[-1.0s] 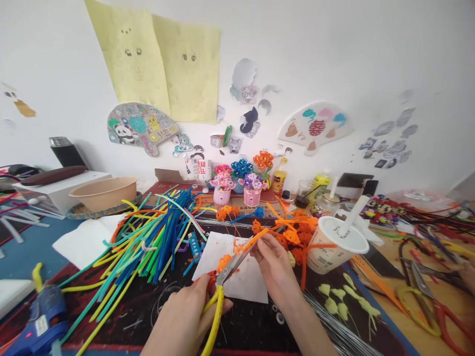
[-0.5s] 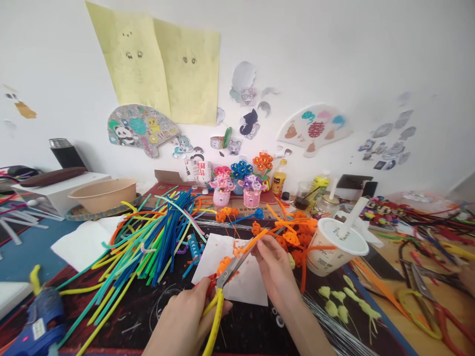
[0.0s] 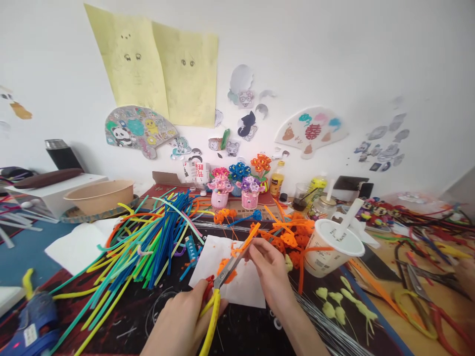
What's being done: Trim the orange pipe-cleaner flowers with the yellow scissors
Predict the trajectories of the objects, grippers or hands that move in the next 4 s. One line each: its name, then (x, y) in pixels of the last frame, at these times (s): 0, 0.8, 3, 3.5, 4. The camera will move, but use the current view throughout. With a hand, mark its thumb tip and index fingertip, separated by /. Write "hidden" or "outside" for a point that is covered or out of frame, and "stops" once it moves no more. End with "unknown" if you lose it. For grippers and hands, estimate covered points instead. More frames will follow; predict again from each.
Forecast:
left hand: (215, 299)/(212, 308) (218, 300)/(216, 308) (220, 305)/(219, 306) (220, 310)/(215, 296) (225, 303)/(219, 282)
right hand: (250, 246)/(247, 245) (247, 247)/(243, 250) (244, 248)/(241, 253) (245, 250)/(242, 254) (242, 251)/(240, 257)

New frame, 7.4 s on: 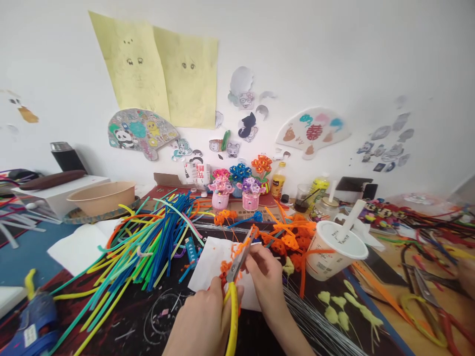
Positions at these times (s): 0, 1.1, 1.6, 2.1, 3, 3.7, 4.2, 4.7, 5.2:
scissors with yellow and red handles: (230, 279) hidden (230, 285) (223, 283) (212, 280) (208, 294) (208, 292) (213, 283) (213, 285)
orange pipe-cleaner flower with stem: (239, 264) (241, 265) (240, 267) (249, 288) (249, 284) (250, 283) (251, 284) (254, 283) (253, 288)
right hand: (244, 252)/(241, 261) (246, 257)/(239, 265) (243, 255)/(239, 262) (246, 250)/(245, 260) (250, 244)/(249, 256) (253, 244)/(253, 259) (256, 244)/(258, 260) (251, 251)/(240, 251) (247, 250)/(238, 243)

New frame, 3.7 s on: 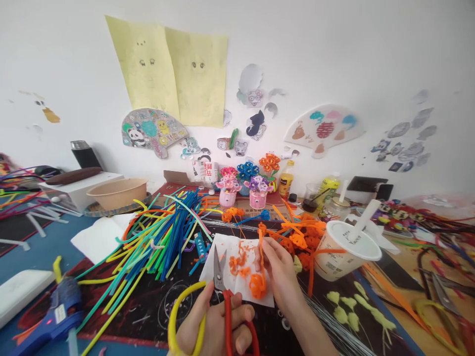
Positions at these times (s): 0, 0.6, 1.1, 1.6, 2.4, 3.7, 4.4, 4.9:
scissors with yellow and red handles: (218, 285) (218, 284) (222, 275) (222, 277) (205, 258) (230, 228) (192, 219) (226, 231)
orange pipe-cleaner flower with stem: (258, 277) (259, 278) (263, 276) (262, 281) (262, 279) (253, 278) (269, 241) (250, 244)
left hand: (218, 276)/(241, 305) (229, 290)/(233, 309) (213, 292)/(209, 280) (208, 300)/(209, 282) (216, 271)/(213, 272) (246, 239)/(239, 234) (220, 222)/(207, 220) (248, 239)/(236, 236)
right hand: (262, 240)/(261, 254) (265, 240)/(266, 255) (261, 246)/(249, 246) (256, 245)/(247, 239) (260, 245)/(245, 243) (251, 292)/(248, 268) (270, 246)/(273, 237) (251, 250)/(254, 242)

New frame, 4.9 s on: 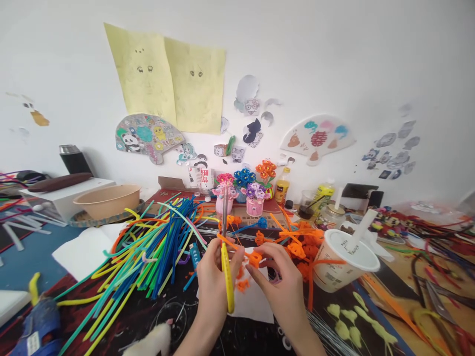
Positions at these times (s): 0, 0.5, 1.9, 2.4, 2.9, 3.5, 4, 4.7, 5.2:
scissors with yellow and red handles: (224, 242) (205, 239) (199, 247) (196, 242) (206, 234) (229, 251) (237, 258) (239, 258) (235, 258)
orange pipe-cleaner flower with stem: (249, 256) (247, 255) (247, 257) (239, 281) (233, 300) (263, 247) (267, 249) (263, 253) (262, 252)
left hand: (247, 251)/(235, 248) (234, 241)/(230, 246) (224, 238)/(220, 251) (223, 239)/(220, 249) (238, 242)/(227, 244) (234, 266)/(225, 257) (238, 269)/(231, 262) (240, 273)/(232, 267) (238, 276)/(229, 266)
right hand: (250, 263)/(253, 254) (250, 261)/(250, 251) (257, 266)/(250, 249) (271, 285)/(239, 262) (245, 309)/(226, 292) (263, 257)/(264, 247) (263, 257)/(266, 246) (257, 261)/(258, 248) (259, 259)/(258, 247)

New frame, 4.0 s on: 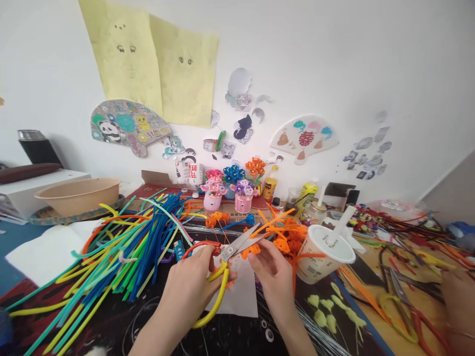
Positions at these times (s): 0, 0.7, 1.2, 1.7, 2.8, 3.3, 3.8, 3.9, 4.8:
scissors with yellow and red handles: (223, 256) (226, 257) (221, 256) (219, 262) (216, 266) (217, 267) (216, 277) (216, 277) (224, 277)
orange pipe-cleaner flower with stem: (254, 246) (249, 251) (248, 249) (249, 250) (245, 255) (245, 254) (246, 264) stops
left hand: (224, 268)/(217, 261) (226, 271)/(218, 266) (224, 274)/(215, 264) (218, 276)/(208, 272) (215, 283)/(206, 273) (217, 280)/(206, 277) (215, 295)/(208, 296) (214, 298)/(206, 299) (223, 294)/(217, 291)
right hand: (249, 255)/(253, 243) (243, 259)/(244, 246) (245, 256)/(245, 244) (243, 258)/(246, 246) (238, 264)/(242, 250) (240, 263)/(242, 250) (251, 253)/(249, 251) (249, 255)/(247, 254) (250, 254)/(249, 257)

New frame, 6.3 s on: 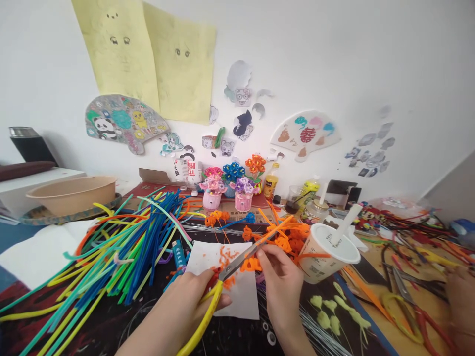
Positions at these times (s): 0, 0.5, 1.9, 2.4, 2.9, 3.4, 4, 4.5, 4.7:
scissors with yellow and red handles: (222, 277) (224, 277) (225, 279) (223, 279) (224, 279) (213, 277) (217, 283) (218, 286) (219, 287)
orange pipe-cleaner flower with stem: (253, 259) (250, 261) (241, 275) (239, 277) (233, 281) (235, 280) (232, 283) (234, 286) (235, 286)
left hand: (225, 294)/(214, 304) (230, 291)/(218, 304) (227, 294)/(220, 298) (228, 292)/(223, 292) (228, 294)/(222, 299) (215, 294)/(212, 286) (217, 299)/(213, 294) (220, 302)/(217, 296) (219, 300)/(217, 291)
right hand: (259, 251)/(258, 255) (255, 251)/(253, 257) (248, 257)/(242, 260) (244, 261)/(239, 265) (233, 269)/(227, 271) (239, 261)/(237, 267) (236, 264)/(228, 261) (237, 266)/(229, 264) (237, 265)/(230, 265)

